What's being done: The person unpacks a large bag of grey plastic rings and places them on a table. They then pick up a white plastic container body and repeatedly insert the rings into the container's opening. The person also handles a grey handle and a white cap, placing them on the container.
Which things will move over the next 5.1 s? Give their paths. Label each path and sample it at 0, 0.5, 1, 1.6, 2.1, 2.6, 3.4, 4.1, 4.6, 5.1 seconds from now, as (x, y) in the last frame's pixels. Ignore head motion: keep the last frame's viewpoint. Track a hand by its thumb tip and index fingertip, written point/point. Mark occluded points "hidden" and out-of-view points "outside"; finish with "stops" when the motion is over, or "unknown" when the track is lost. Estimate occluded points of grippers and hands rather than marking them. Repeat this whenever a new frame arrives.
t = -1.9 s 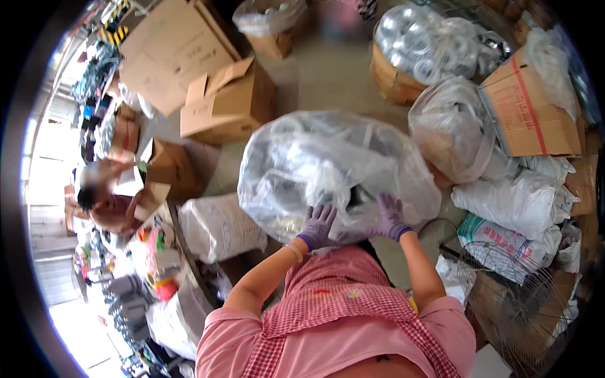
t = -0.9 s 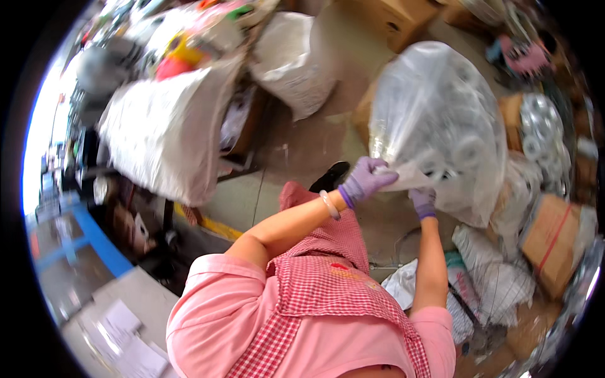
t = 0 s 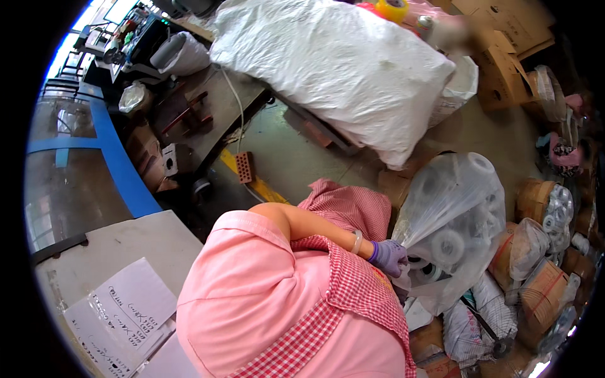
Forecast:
large clear plastic bag of grey rings: (451, 227) (389, 237) (370, 222) (380, 240) (373, 242) (357, 235) (280, 222) (234, 162) (220, 135) (213, 125)
brown cardboard-lined basket: (402, 184) (312, 186) (291, 163) (344, 177) (350, 179) (283, 152) (283, 152) (283, 152) hidden hidden
left hand: (396, 274)/(397, 268) (314, 269)/(320, 263) (306, 232)/(319, 230) (289, 231)/(294, 228) (283, 222)/(285, 216) (375, 210)/(389, 206) (305, 227)/(341, 223) (206, 86)/(209, 81) (179, 68)/(183, 64) (209, 49)/(210, 48)
right hand: (401, 276)/(405, 271) (373, 279)/(381, 273) (370, 264)/(382, 258) (340, 240)/(351, 237) (339, 251)/(347, 251) (318, 291)/(330, 305) (247, 256)/(258, 267) (213, 222)/(229, 230) (178, 159)/(184, 167) (184, 177)/(179, 206)

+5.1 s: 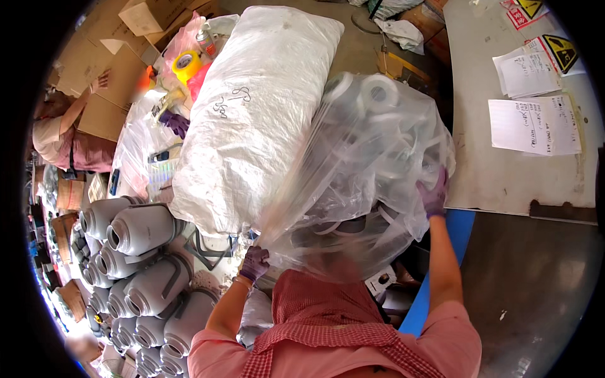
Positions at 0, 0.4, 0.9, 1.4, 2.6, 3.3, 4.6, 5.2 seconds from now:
large clear plastic bag of grey rings: (364, 175) (367, 171) (382, 179) (366, 254) (313, 268) (314, 260) (356, 209) (317, 222)
left hand: (265, 260)/(265, 258) (286, 249)/(281, 245) (321, 240)/(320, 236) (323, 299)/(323, 292) (274, 310)/(254, 304) (308, 304)/(301, 300) (285, 239)/(284, 239) (299, 257)/(291, 252)
right hand: (418, 183)/(442, 165) (422, 129)/(420, 125) (461, 146)/(448, 139) (475, 249)/(464, 240) (370, 226)/(354, 225) (409, 303)/(381, 302) unknown

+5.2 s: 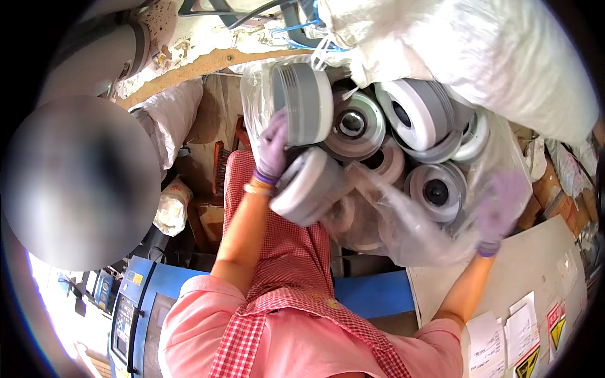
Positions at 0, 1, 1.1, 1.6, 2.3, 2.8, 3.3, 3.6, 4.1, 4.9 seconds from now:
large clear plastic bag of grey rings: (388, 165) (366, 156) (361, 155) (364, 152) (387, 158) (405, 159) (389, 150) (382, 152) stops
white woven sack of handles: (463, 52) (463, 52) (463, 52) (463, 52) (463, 52) (463, 52) (463, 52) (463, 52) (525, 20) (516, 27)
grey plastic base ring: hidden (260, 144) (257, 140) (274, 173) (399, 171) stops
left hand: (294, 135)/(295, 116) (265, 139)/(245, 108) (253, 135)/(234, 116) (249, 176)/(260, 139) (386, 201)/(401, 157) (413, 135)/(427, 101) (409, 112)/(417, 96) (270, 58)/(248, 31) unknown
right hand: (488, 196)/(499, 174) (361, 243)/(369, 231) (363, 236)/(372, 226) (349, 260)/(354, 243) (503, 132)/(502, 137) (482, 172)/(473, 161) (432, 211)/(429, 204) (488, 212)/(497, 209) (509, 30)/(492, 19) (455, 8)/(463, 11)

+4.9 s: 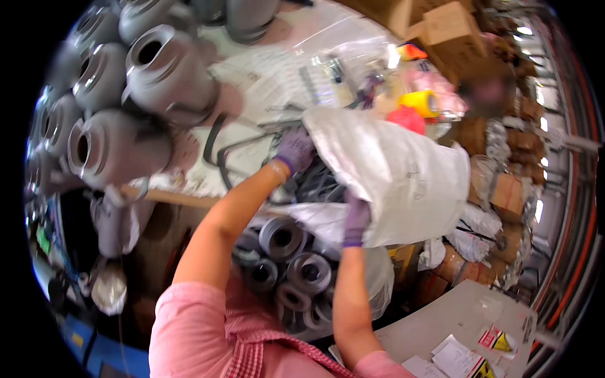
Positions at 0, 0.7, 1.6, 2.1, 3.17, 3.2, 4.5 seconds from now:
white woven sack of handles: (392, 180) (379, 168) (367, 197) stops
bunch of dark grey handles: (312, 175) (254, 164) stops
left hand: (312, 152)/(316, 134) (208, 200)/(196, 194) (158, 319)/(157, 311) (149, 323)/(146, 315) (132, 306)/(128, 301) (132, 296)/(128, 289) (111, 259)/(109, 251)
right hand: (348, 194)/(354, 189) (320, 187)/(318, 179) (277, 274)/(280, 255) (241, 313)/(241, 303) (145, 249)/(147, 243) (149, 253)/(153, 247) (205, 226)/(207, 207)

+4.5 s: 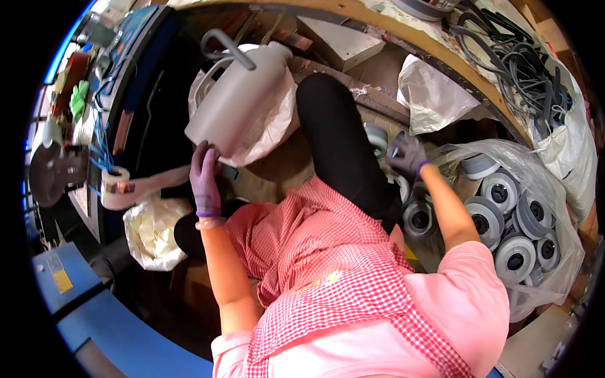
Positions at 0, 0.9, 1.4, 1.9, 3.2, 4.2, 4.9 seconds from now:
grey plastic base ring: (373, 142) (373, 142) (373, 142) (373, 142) (358, 158) (382, 131) (366, 116)
pale flask body with grey carry handle: (236, 97) (232, 113) (242, 104) (239, 126) (232, 193) (267, 178) (252, 182)
left hand: (208, 151)/(205, 142) (215, 160)/(205, 142) (207, 145)/(203, 139) (292, 266)/(290, 255) (150, 239)/(157, 220) (195, 212)/(193, 197) (150, 276)/(129, 238)
right hand: (388, 162)/(392, 139) (377, 218)/(375, 224) (402, 140)/(391, 139) (296, 187)/(286, 179) (374, 163)/(379, 162) (380, 199)/(403, 122) (377, 124)/(361, 92)

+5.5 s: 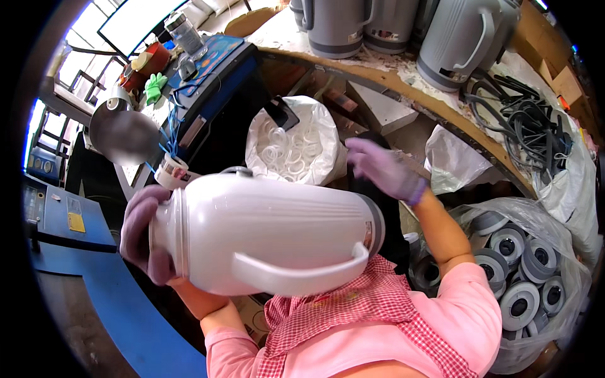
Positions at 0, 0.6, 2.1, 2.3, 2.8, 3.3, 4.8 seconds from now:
grey plastic base ring: (374, 225) (372, 133) hidden hidden hidden hidden hidden
pale flask body with grey carry handle: (269, 234) (451, 54) hidden hidden hidden hidden hidden
pale flask body without carry handle: hidden hidden (225, 264) (282, 198) (303, 212) (276, 225) (231, 223)
translucent white sealing ring: hidden hidden hidden hidden (258, 92) (261, 170) hidden
left hand: (170, 256)/(146, 198) (297, 190)/(276, 144) (250, 308)/(246, 282) (265, 272)/(262, 231) (256, 154)/(262, 110) (266, 210)/(257, 141) (245, 239)/(210, 207)
right hand: (352, 172)/(345, 165) (492, 112)/(486, 97) (282, 178)/(272, 183) (305, 175)/(285, 180) (297, 106)/(278, 92) (272, 194)/(264, 171) (296, 149)/(306, 146)

